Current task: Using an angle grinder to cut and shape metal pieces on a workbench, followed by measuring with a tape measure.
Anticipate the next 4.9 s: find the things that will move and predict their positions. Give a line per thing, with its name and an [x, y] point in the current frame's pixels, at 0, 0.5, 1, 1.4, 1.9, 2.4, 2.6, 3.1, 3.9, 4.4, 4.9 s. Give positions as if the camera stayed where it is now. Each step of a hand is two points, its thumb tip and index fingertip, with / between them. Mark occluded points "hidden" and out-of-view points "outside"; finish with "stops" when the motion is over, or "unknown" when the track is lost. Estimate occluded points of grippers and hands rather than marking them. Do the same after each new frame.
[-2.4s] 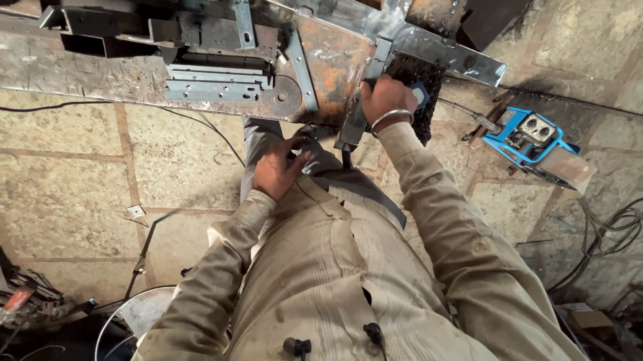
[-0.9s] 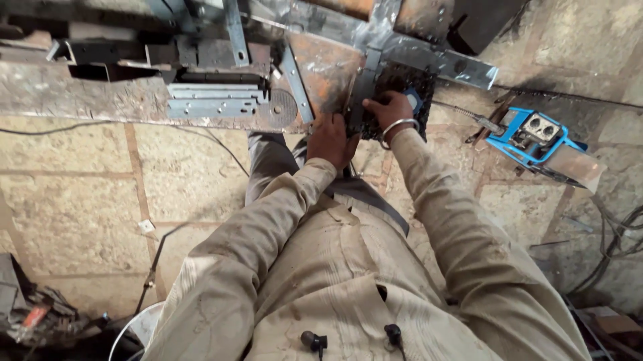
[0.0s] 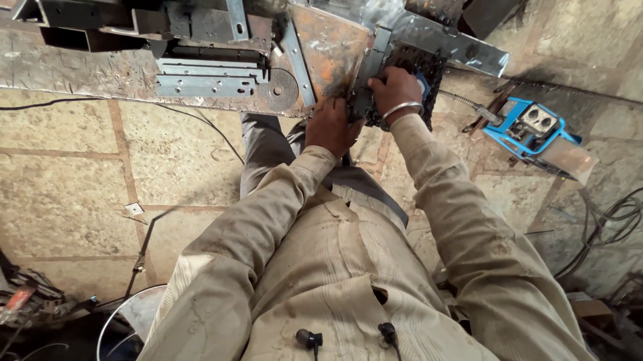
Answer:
flat grey metal strip with slotted hole: [372, 68] [370, 72] [370, 70] [367, 66] [369, 59] [371, 52] [370, 51] [363, 77] [455, 135] [529, 150] [475, 140]
left hand: [363, 123]/[343, 105] [362, 125]/[345, 102] [361, 123]/[347, 94] [365, 121]/[342, 98] [358, 111]/[334, 94] [336, 103]/[321, 92] [342, 103]/[326, 90] [344, 86]/[349, 99] [460, 79]/[455, 106] [566, 96]/[532, 134] [499, 94]/[498, 108]
right hand: [369, 79]/[380, 79] [368, 84]/[378, 85] [370, 85]/[378, 87] [368, 83]/[379, 82] [380, 92]/[384, 90] [359, 78]/[378, 82] [356, 82]/[369, 83] [364, 105]/[362, 105] [454, 212]/[475, 174] [528, 226]/[564, 201] [454, 219]/[518, 161]

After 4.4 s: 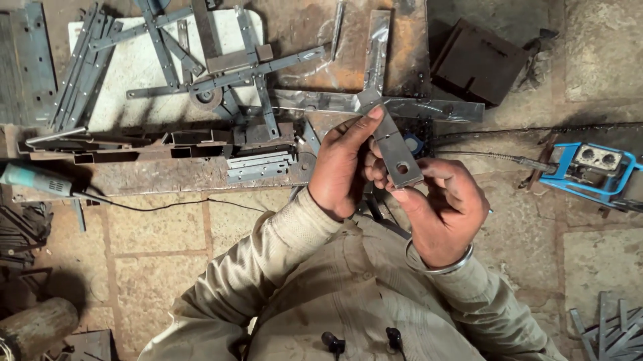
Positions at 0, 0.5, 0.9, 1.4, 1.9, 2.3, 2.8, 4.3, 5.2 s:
flat grey metal strip with slotted hole: [393, 145] [379, 153] [363, 136] [356, 154] [352, 154] [389, 122] [387, 115] [391, 121] [393, 123]
left hand: [372, 110]/[383, 135] [368, 122]/[382, 130] [359, 145]/[367, 143] [360, 169]/[360, 168] [357, 172]/[360, 174] [349, 165]/[350, 158] [315, 201]/[317, 200] [316, 196]/[316, 197] [320, 193]/[320, 193]
right hand: [401, 190]/[417, 168] [377, 205]/[395, 155] [377, 189]/[372, 178] [361, 190]/[361, 189] [358, 186]/[364, 176] [412, 125]/[413, 128] [410, 124]/[411, 112] [421, 126]/[420, 118] [422, 133]/[425, 121]

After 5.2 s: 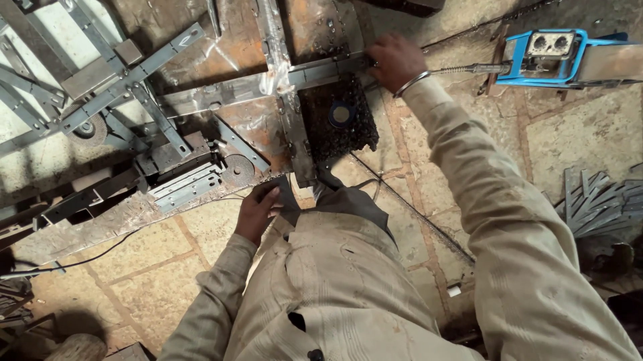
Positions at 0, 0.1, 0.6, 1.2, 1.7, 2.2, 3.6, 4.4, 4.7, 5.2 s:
flat grey metal strip with slotted hole: [333, 69] [329, 72] [327, 72] [318, 73] [316, 69] [315, 57] [351, 74] [333, 75] [283, 118] [300, 116]
left hand: [276, 190]/[277, 184] [275, 188]/[278, 183] [269, 193]/[272, 186] [272, 189]/[275, 183] [272, 193]/[275, 190] [280, 166]/[284, 160] [333, 81]/[339, 66] [328, 91]/[323, 85] [292, 123]/[282, 122] [301, 132]/[296, 129]
right hand: [370, 74]/[370, 55] [361, 73]/[362, 58] [363, 70]/[364, 60] [354, 65]/[352, 62] [353, 61]/[350, 54] [340, 86]/[339, 82] [369, 185]/[368, 179] [368, 175]/[365, 169] [350, 153]/[348, 149] [310, 149]/[311, 139]

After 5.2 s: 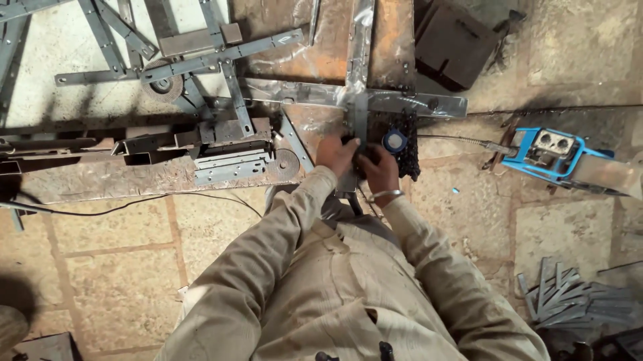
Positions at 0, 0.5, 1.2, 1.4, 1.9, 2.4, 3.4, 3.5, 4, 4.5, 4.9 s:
flat grey metal strip with slotted hole: [360, 125] [364, 56] [376, 62] [382, 62] [381, 55] [381, 44] [355, 74] [348, 91] [342, 105] stops
left hand: [358, 139]/[351, 136] [301, 183]/[298, 174] [286, 188]/[287, 180] [283, 184]/[284, 179] [297, 192]/[295, 187] [298, 208]/[294, 202] [305, 214]/[302, 205] [309, 211]/[306, 202] [287, 222]/[286, 215] [292, 208]/[291, 202] [294, 208]/[291, 201]
right hand: [359, 158]/[361, 150] [358, 87]/[372, 69] [382, 76]/[389, 75] [386, 72]/[397, 73] [385, 64]/[397, 61] [386, 46]/[401, 47] [362, 93]/[369, 77] [357, 106]/[360, 88] [355, 113]/[349, 98] stops

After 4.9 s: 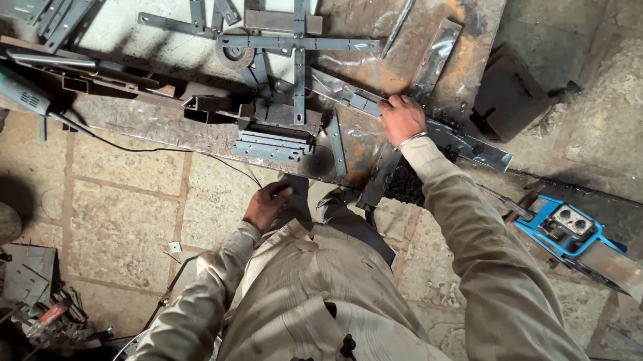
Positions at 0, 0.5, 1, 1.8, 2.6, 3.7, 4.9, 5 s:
flat grey metal strip with slotted hole: [371, 106] [370, 105] [369, 112] [359, 148] [356, 123] [379, 131] [408, 141] [415, 140]
blue tape measure: hidden hidden hidden [440, 161] [478, 205] [507, 213] [458, 211] [446, 207]
left hand: [289, 190]/[287, 185] [291, 203]/[291, 196] [292, 201]/[292, 195] [350, 167]/[348, 167] [362, 174]/[358, 165] [344, 149]/[374, 173] [370, 166]/[377, 199] [373, 167]/[379, 200]
right hand: [381, 119]/[380, 105] [379, 116]/[377, 100] [373, 127]/[380, 118] [416, 164]/[430, 150] [460, 199]/[463, 192] [490, 207]/[494, 212] [435, 187]/[450, 187] [418, 183]/[438, 177]

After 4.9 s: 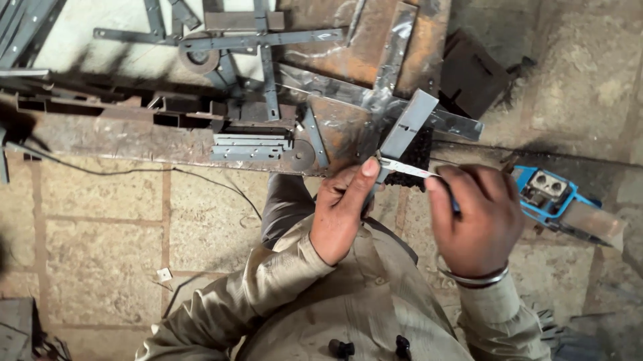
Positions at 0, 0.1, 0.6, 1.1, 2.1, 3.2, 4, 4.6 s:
flat grey metal strip with slotted hole: [402, 136] [408, 135] [423, 137] [414, 151] [388, 150] [327, 124] [388, 139] [393, 138]
blue tape measure: [458, 196] [448, 194] [454, 189] [453, 195] [466, 179] [554, 192] [548, 196] [550, 199]
left hand: [370, 166]/[380, 196] [373, 166]/[383, 197] [387, 179]/[400, 154] [389, 165]/[402, 177] [365, 154]/[377, 169] [310, 136]/[333, 152] [373, 173]/[389, 176] [375, 175]/[391, 176]
right hand: [433, 176]/[447, 174] [418, 175]/[436, 167] [422, 168]/[436, 155] [425, 169]/[437, 158] [434, 163]/[448, 154] [529, 185]/[532, 190] [528, 193]/[528, 191] [531, 198]/[532, 198]

